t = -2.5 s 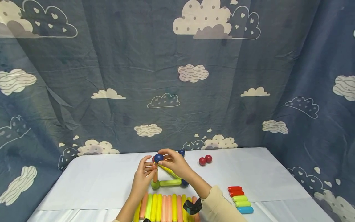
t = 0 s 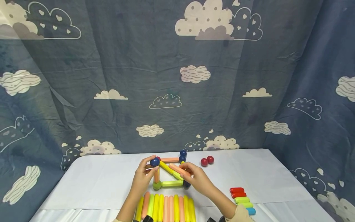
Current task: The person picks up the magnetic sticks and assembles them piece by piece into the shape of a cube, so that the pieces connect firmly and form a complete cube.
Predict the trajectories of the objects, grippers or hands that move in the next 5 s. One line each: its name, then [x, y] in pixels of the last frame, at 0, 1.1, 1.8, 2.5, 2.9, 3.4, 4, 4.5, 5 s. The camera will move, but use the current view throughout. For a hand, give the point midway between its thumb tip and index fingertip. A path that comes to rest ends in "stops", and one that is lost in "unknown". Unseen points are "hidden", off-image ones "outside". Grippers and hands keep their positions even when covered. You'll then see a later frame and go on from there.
long pink magnetic stick: [180, 171] [172, 161] stops
red magnetic ball: [204, 162] [204, 162] [204, 162] [204, 164] [193, 160] [189, 160] stops
long yellow magnetic stick: [192, 210] [192, 210] [192, 210] [192, 210] [192, 210] [192, 210] [192, 210] [193, 208] [192, 186]
left hand: [163, 161] [170, 159] stops
right hand: [184, 170] [178, 161] [203, 159] [206, 162] [197, 158] [193, 157] [196, 193] [194, 206] [194, 179]

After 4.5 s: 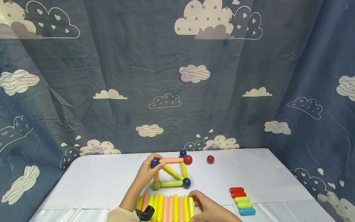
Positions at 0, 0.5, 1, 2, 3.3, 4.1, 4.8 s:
long yellow magnetic stick: [192, 208] [191, 186] [188, 173] [187, 170] stops
long yellow magnetic stick: [140, 203] [140, 203] [140, 203] [140, 203] [134, 207] [151, 182] [166, 177]
short blue magnetic stick: [247, 212] [247, 212] [247, 212] [247, 212] hidden [189, 180] [180, 180]
left hand: [169, 160] [169, 160] [168, 160] [162, 160] [144, 197] [155, 178] [169, 175]
right hand: [193, 206] [194, 179] [192, 168] [196, 163] unknown

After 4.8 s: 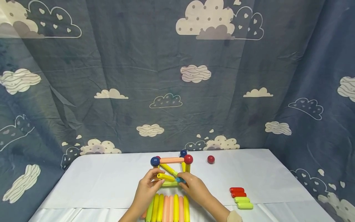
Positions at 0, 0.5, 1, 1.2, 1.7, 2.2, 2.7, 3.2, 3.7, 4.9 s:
dark blue magnetic ball: [155, 162] [155, 162] [155, 162] [156, 162] [154, 163] [155, 163] [155, 156] [156, 147] [159, 143] [161, 140]
long pink magnetic stick: [172, 160] [172, 160] [172, 160] [172, 160] [171, 160] [171, 160] [171, 159] [166, 154] [166, 152] [161, 149]
red magnetic ball: [189, 159] [189, 159] [189, 159] [189, 159] [188, 159] [188, 159] [186, 161] [179, 162] [176, 162] [160, 162]
long yellow magnetic stick: [187, 169] [187, 169] [187, 169] [187, 169] [187, 169] [187, 171] [187, 174] [179, 175] [175, 175] [162, 175]
long yellow magnetic stick: [166, 177] [170, 176] [169, 173] [168, 171] [168, 170] [167, 171] [167, 167] [164, 160] [165, 159] hidden
short blue magnetic stick: [180, 180] [181, 180] [180, 177] [179, 176] [178, 176] [180, 178] [179, 177] [172, 175] [170, 174] hidden
left hand: [170, 175] [173, 174] [166, 163] [166, 162] [166, 162] [165, 163] [164, 156] [161, 147] [164, 146] [169, 160]
right hand: [183, 179] [180, 177] [177, 175] [177, 174] [177, 173] [190, 159] [190, 162] [182, 163] [185, 161] [194, 180]

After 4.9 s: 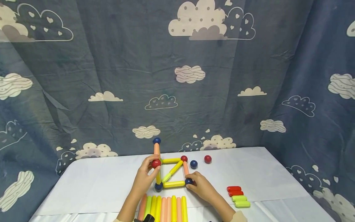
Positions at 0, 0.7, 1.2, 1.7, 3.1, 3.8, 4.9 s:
long yellow magnetic stick: [184, 209] [184, 209] [182, 205] [178, 173] [175, 161] stops
left hand: [165, 161] [166, 161] [166, 161] [166, 161] [173, 162] stops
right hand: [191, 180] [187, 201] [185, 200] [183, 174] [196, 169] [199, 168] [196, 179]

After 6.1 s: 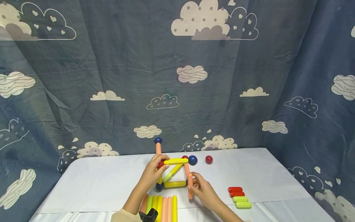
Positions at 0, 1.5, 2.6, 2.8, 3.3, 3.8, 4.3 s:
long pink magnetic stick: [190, 186] [190, 173] stops
long pink magnetic stick: [145, 203] [145, 203] [142, 206] [142, 206] [141, 198] [153, 184] [166, 181]
short lime green magnetic stick: [243, 205] [243, 205] [244, 206] [244, 208] [226, 202] [194, 185] [184, 180]
left hand: [174, 162] [171, 160] [152, 204] [151, 204] [148, 187] [155, 181] [168, 178]
right hand: [192, 178] [196, 163] [240, 205] [241, 208] [225, 201] [196, 184] [186, 180]

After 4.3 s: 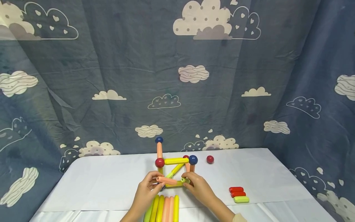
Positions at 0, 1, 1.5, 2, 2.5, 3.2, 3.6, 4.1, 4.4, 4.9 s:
magnetic stick cube frame: [174, 170] [174, 170] [174, 170] [174, 170] [174, 170] [172, 166] [175, 164] stops
dark blue magnetic ball: [159, 141] [159, 141] [159, 141] [159, 141] [159, 141] [170, 135] [176, 134] [177, 134] [177, 134] [183, 136]
long pink magnetic stick: [160, 150] [160, 150] [160, 150] [160, 150] [159, 150] [164, 144] [168, 141] [168, 141] [167, 141] [170, 139]
red magnetic ball: [160, 163] [160, 163] [159, 163] [159, 163] [159, 163] [158, 154] [158, 148] [158, 147] [157, 148] [158, 143]
long yellow magnetic stick: [161, 171] [161, 171] [161, 171] [161, 171] [160, 173] [158, 164] [158, 160] [158, 160] [158, 160] [158, 154]
long yellow magnetic stick: hidden hidden hidden hidden hidden [167, 148] [171, 146] [171, 145] [172, 145] [174, 146]
long yellow magnetic stick: [176, 161] [176, 161] [176, 161] [176, 161] [176, 161] [172, 158] [169, 155] [170, 156] [166, 153] [163, 150]
dark blue magnetic ball: [193, 160] [193, 160] [193, 160] [193, 160] [192, 160] [187, 163] [181, 164] [181, 164] [181, 164] [172, 163]
long pink magnetic stick: [192, 169] [192, 169] [192, 169] [192, 169] [191, 171] [186, 176] [181, 177] [180, 177] [180, 178] [170, 180]
long pink magnetic stick: [167, 181] [175, 177] [172, 172] [171, 172] [172, 171] [168, 166] [166, 162] [167, 165] hidden hidden
short lime green magnetic stick: [185, 180] [186, 180] [183, 178] [183, 178] [184, 178] [179, 178] [174, 177] [174, 176] [174, 175] [166, 172]
left hand: [169, 178] [174, 171] [169, 162] [169, 163] [169, 163] [165, 154] [163, 149] [173, 153] [189, 162] [180, 162]
right hand: [187, 180] [183, 178] [182, 175] [183, 173] [195, 160] [191, 163] [186, 164] [201, 161] [201, 166] [198, 173]

